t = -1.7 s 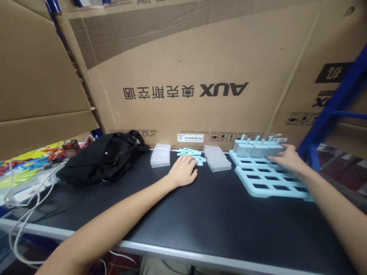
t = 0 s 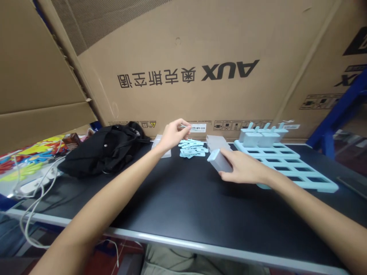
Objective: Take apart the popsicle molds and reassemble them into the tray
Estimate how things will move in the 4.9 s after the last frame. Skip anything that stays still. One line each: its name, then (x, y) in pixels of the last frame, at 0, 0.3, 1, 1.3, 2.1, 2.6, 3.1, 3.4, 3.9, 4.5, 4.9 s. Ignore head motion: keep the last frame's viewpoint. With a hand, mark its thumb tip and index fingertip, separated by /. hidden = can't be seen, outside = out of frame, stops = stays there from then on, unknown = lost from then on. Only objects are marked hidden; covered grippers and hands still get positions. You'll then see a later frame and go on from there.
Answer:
translucent popsicle mold: (221, 163) (220, 167) (218, 165) (207, 145) (163, 133) (158, 136) (163, 136) stops
translucent popsicle mold: (267, 141) (267, 141) (267, 141) (267, 141) (267, 141) (267, 141) (267, 141) (267, 141) (267, 141) (269, 141) (282, 132)
light blue mold lid: (213, 155) (211, 160) (209, 163) hidden hidden hidden hidden hidden hidden hidden hidden
light blue popsicle stick: (187, 127) (187, 137) hidden hidden hidden hidden hidden hidden hidden hidden hidden
light blue mold lid with stick: (270, 134) (270, 134) (270, 134) (270, 134) (270, 134) (270, 134) (270, 134) (270, 134) (270, 134) (271, 134) (287, 124)
left hand: (192, 128)/(191, 129) (185, 139)/(189, 134) (210, 177)/(205, 167) (200, 169)/(192, 170) (197, 174)/(193, 173) (196, 173)/(194, 171) (197, 173)/(192, 173) (197, 173)/(192, 173) (197, 173)/(193, 173) (197, 173)/(193, 174) (187, 153)/(188, 151)
right hand: (221, 173)/(224, 164) (222, 178)/(222, 169) (216, 175)/(213, 165) (201, 151)/(206, 144) (164, 135)/(164, 125) (160, 137)/(159, 132) (165, 129)/(166, 124) (264, 122)/(269, 116) (261, 147)/(266, 143) (258, 142)/(271, 142) (268, 134)/(283, 132)

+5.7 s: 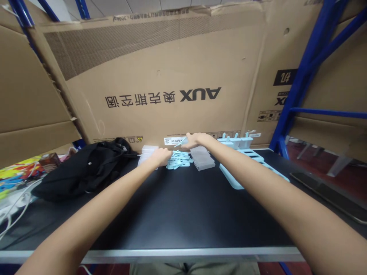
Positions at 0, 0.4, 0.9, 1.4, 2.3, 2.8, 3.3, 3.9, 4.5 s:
translucent popsicle mold: (205, 141) (187, 141) (193, 139) (197, 142) (197, 147) stops
light blue mold lid with stick: (202, 139) (180, 141) hidden hidden hidden hidden hidden hidden hidden
left hand: (165, 160)/(169, 159) (166, 159)/(170, 159) (166, 158)/(169, 157) (182, 157)/(186, 156) (188, 163)/(186, 160) (191, 161)/(189, 158) (187, 161)/(184, 157) (186, 171)/(184, 165) (185, 173)/(179, 169)

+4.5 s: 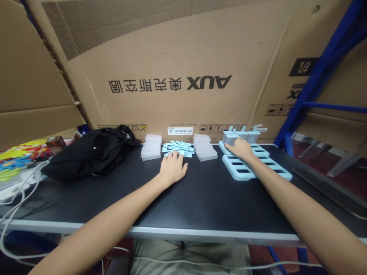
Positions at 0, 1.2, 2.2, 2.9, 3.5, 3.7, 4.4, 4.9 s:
translucent popsicle mold: (231, 141) (231, 141) (231, 141) (236, 136) (195, 132) (191, 130) (183, 132) (174, 137)
light blue mold lid with stick: (232, 135) (232, 135) (232, 136) (238, 130) (189, 130) (186, 129) hidden hidden
left hand: (188, 163)/(182, 159) (188, 163)/(184, 159) (184, 152)/(182, 146) (194, 170)/(196, 170) (193, 169)/(193, 168) (193, 169)/(194, 169) (193, 169)/(193, 168) (192, 166)/(191, 163)
right hand: (225, 144)/(236, 143) (225, 144)/(236, 143) (225, 144)/(237, 142) (229, 138)/(242, 137) (193, 137)/(194, 128) (184, 136)/(189, 126) (177, 138)/(182, 129) (175, 143)/(177, 140)

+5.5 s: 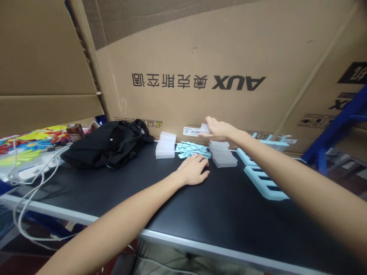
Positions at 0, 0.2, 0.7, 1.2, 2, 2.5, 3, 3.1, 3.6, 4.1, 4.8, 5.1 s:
translucent popsicle mold: (206, 130) (224, 138) (222, 143) (222, 142) (222, 142) (222, 142) hidden hidden hidden hidden hidden hidden
translucent popsicle mold: (280, 149) (280, 149) (280, 149) (278, 149) (257, 134) (242, 124) (212, 130) (210, 130) (206, 131) (223, 145) stops
light blue mold lid with stick: (283, 143) (283, 143) (283, 143) (281, 143) (255, 127) (236, 117) (205, 129) (203, 129) hidden hidden hidden hidden
left hand: (210, 172)/(208, 167) (211, 172)/(209, 167) (211, 171)/(208, 166) (211, 172)/(210, 167) (210, 171)/(207, 166) (209, 170)/(205, 166) (208, 170)/(204, 165) (208, 170)/(204, 165) (208, 170)/(204, 165) (209, 170)/(204, 165) (213, 163)/(211, 158) (212, 160)/(209, 158)
right hand: (200, 135)/(206, 127) (221, 141)/(222, 133) (225, 150)/(223, 145) (271, 152)/(283, 150) unknown

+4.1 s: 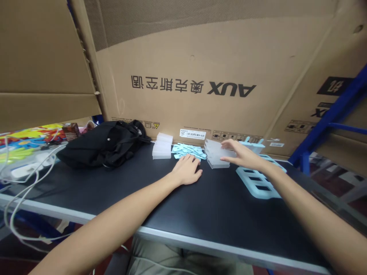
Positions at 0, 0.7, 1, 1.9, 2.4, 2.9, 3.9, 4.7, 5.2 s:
translucent popsicle mold: (257, 150) (257, 150) hidden hidden hidden (237, 132) (174, 137) (165, 140) (165, 138)
light blue mold lid with stick: (258, 145) (258, 145) (258, 145) hidden hidden (232, 125) hidden hidden hidden
left hand: (203, 170)/(199, 166) (207, 164)/(206, 159) (207, 162)/(204, 160) (206, 161)/(205, 157) (206, 161)/(204, 157) (206, 162)/(200, 157) (153, 139)/(153, 138) (155, 142)/(156, 142) (153, 138)/(152, 139)
right hand: (222, 159)/(221, 147) (227, 154)/(225, 148) (242, 145)/(241, 145) unknown

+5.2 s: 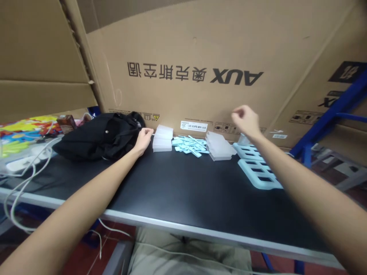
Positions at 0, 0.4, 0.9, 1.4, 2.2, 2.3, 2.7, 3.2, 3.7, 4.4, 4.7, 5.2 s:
translucent popsicle mold: (244, 141) (245, 139) (247, 137) (215, 127) (193, 130) (182, 131) (162, 134) hidden hidden hidden hidden hidden
light blue mold lid with stick: (250, 133) (250, 132) (251, 132) (210, 124) hidden hidden hidden hidden hidden hidden hidden hidden
stack of translucent molds: (163, 140) (163, 140) (163, 140) (163, 140) (163, 140) (163, 140) (163, 140) (164, 139) (167, 138) (183, 144) (175, 143) (175, 143)
stack of translucent molds: (220, 147) (220, 147) (220, 147) (220, 147) (220, 147) (220, 147) (220, 147) (222, 149) (219, 146) (205, 144) (203, 143) (206, 143)
pile of light blue sticks and lids: (190, 145) (190, 145) (190, 145) (190, 145) (190, 145) (190, 145) (190, 145) (190, 145) (190, 145) (194, 158) (195, 154) (196, 149)
left hand: (152, 130)/(152, 131) (157, 133)/(156, 128) (158, 134)/(159, 131) (156, 132)/(157, 131) (155, 131)/(158, 131) (154, 130)/(158, 131) (152, 127)/(156, 126) (159, 151)/(157, 127) (170, 151)/(168, 129) (188, 152)/(189, 136) (199, 185)/(207, 179) (199, 160)/(203, 163)

